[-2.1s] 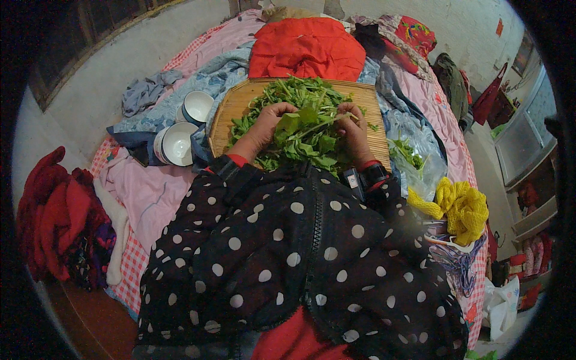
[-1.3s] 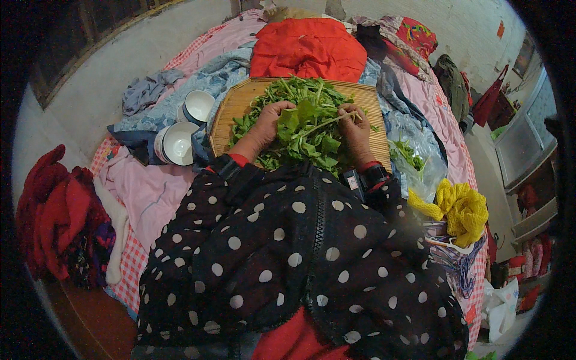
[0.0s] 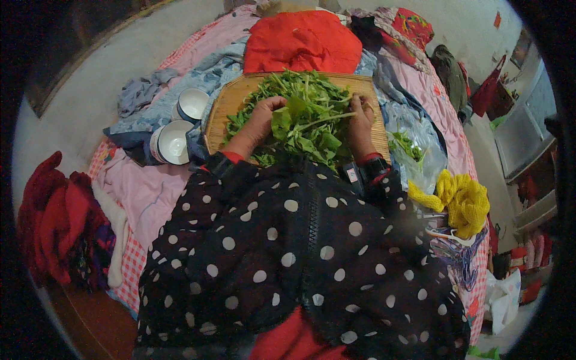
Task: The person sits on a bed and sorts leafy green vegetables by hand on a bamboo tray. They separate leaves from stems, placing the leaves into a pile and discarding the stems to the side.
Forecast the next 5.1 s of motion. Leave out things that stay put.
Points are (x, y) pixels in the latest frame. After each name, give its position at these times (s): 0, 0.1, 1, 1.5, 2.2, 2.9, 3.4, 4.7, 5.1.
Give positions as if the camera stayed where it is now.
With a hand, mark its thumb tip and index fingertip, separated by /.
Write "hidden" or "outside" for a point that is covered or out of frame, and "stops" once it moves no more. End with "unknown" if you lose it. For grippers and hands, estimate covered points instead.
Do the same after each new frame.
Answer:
handful of leafy green stalks: (308, 117) (306, 115) (310, 116) (346, 92) (341, 78) (344, 66) (352, 59) (371, 42) (385, 42)
left hand: (290, 110)/(292, 108) (289, 111)/(292, 106) (285, 107)/(291, 102) (283, 97)/(284, 89) (341, 80)/(370, 99) (343, 69)/(380, 86) (360, 88)/(372, 97) (370, 141)/(376, 128) (370, 145)/(367, 133)
right hand: (357, 96)/(352, 98) (354, 93)/(350, 95) (362, 86)/(360, 92) (369, 80)/(369, 87) (363, 69)/(357, 80) (361, 55)/(358, 66) (377, 49)/(372, 53) (391, 43)/(389, 44) (402, 46)/(399, 40)

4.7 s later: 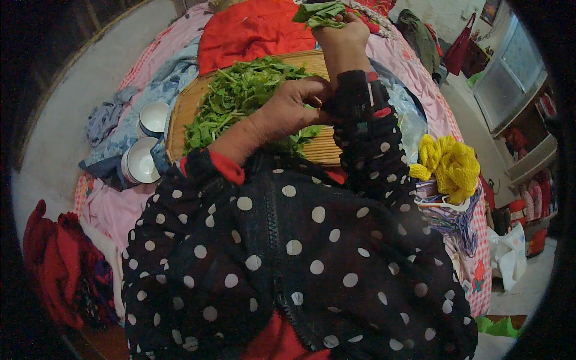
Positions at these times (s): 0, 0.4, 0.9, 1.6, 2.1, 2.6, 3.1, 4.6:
handful of leafy green stalks: (320, 14) (336, 11) (324, 31) (322, 19) (324, 22) (318, 28) (315, 29) (304, 30)
left hand: (331, 122)/(337, 106) (332, 127)/(326, 114) (331, 122)/(324, 109) (329, 131)/(328, 118) (329, 112)/(331, 104) (337, 99)/(347, 69) (339, 120)/(357, 91) unknown
right hand: (343, 11)/(341, 13) (355, 12)/(352, 7) (356, 17)/(353, 17) (353, 7)/(346, 5) (345, 12)/(342, 12) (347, 14)/(339, 14) (342, 17)/(332, 16) (327, 13)/(317, 13)

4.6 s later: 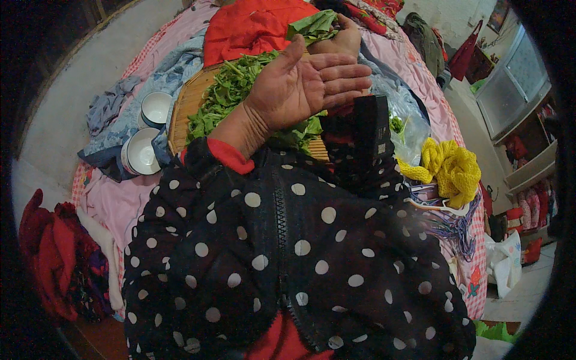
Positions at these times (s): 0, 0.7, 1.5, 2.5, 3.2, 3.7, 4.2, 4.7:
handful of leafy green stalks: (314, 27) (315, 66) (314, 87) (298, 101) (286, 102) (273, 113) (278, 104) (288, 110)
right hand: (338, 11)/(328, 10) (329, 49)/(322, 48) (321, 61)/(321, 66) (298, 76)/(296, 82) (288, 85)/(283, 85) (282, 91)/(277, 86) (283, 92)/(276, 86) (304, 83)/(293, 86)

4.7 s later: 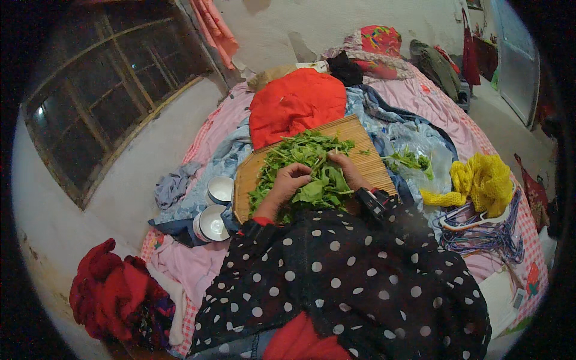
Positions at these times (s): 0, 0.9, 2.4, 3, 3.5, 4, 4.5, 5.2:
handful of leafy green stalks: (324, 178) (334, 176) (320, 173) (319, 162) (320, 168) (323, 170) (335, 164) (337, 163)
left hand: (310, 179)/(310, 171) (315, 191)/(318, 180) (313, 168)/(312, 162) (296, 161)/(294, 155) (312, 168)/(311, 161) (315, 171)/(314, 163) (296, 164)/(291, 158) (295, 165)/(289, 159)
right hand: (331, 153)/(324, 158) (344, 147)/(340, 157) (328, 157)/(325, 158) (338, 151)/(330, 154) (325, 166)/(319, 158) (327, 163)/(321, 160) (337, 154)/(329, 156) (339, 155)/(331, 155)

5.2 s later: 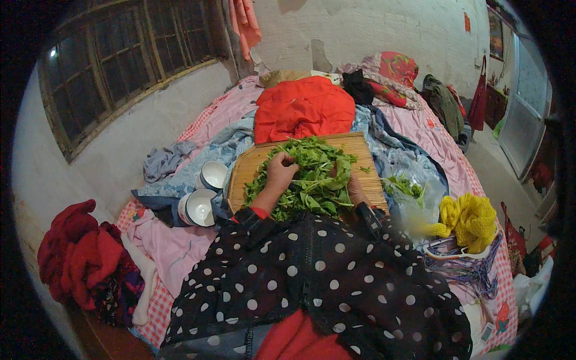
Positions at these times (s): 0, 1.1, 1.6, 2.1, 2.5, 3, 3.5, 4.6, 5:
left hand: (298, 166)/(292, 160) (303, 164)/(299, 161) (288, 154)/(284, 154) (318, 175)/(322, 167) (314, 174)/(314, 171) (294, 157)/(291, 156) (318, 171)/(318, 167) (309, 180)/(308, 175) (289, 156)/(286, 154)
right hand: (342, 166)/(334, 165) (340, 168)/(330, 167) (342, 168)/(332, 166) (333, 169)/(324, 165) (334, 170)/(328, 167) (337, 169)/(329, 166) (331, 172)/(321, 166) (335, 170)/(325, 167) (336, 170)/(328, 168)

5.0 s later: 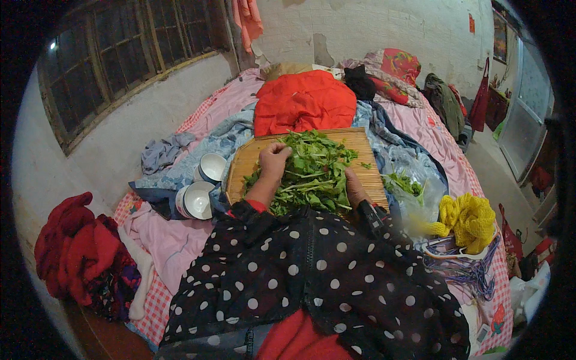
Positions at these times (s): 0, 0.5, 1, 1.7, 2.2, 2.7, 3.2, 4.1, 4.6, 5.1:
left hand: (289, 149)/(286, 147) (312, 156)/(309, 150) (315, 159)/(314, 153) (304, 164)/(298, 157) (302, 165)/(302, 163) (310, 158)/(310, 157) (314, 164)/(316, 160) (312, 163)/(314, 156) (304, 171)/(305, 159) (302, 172)/(304, 164)

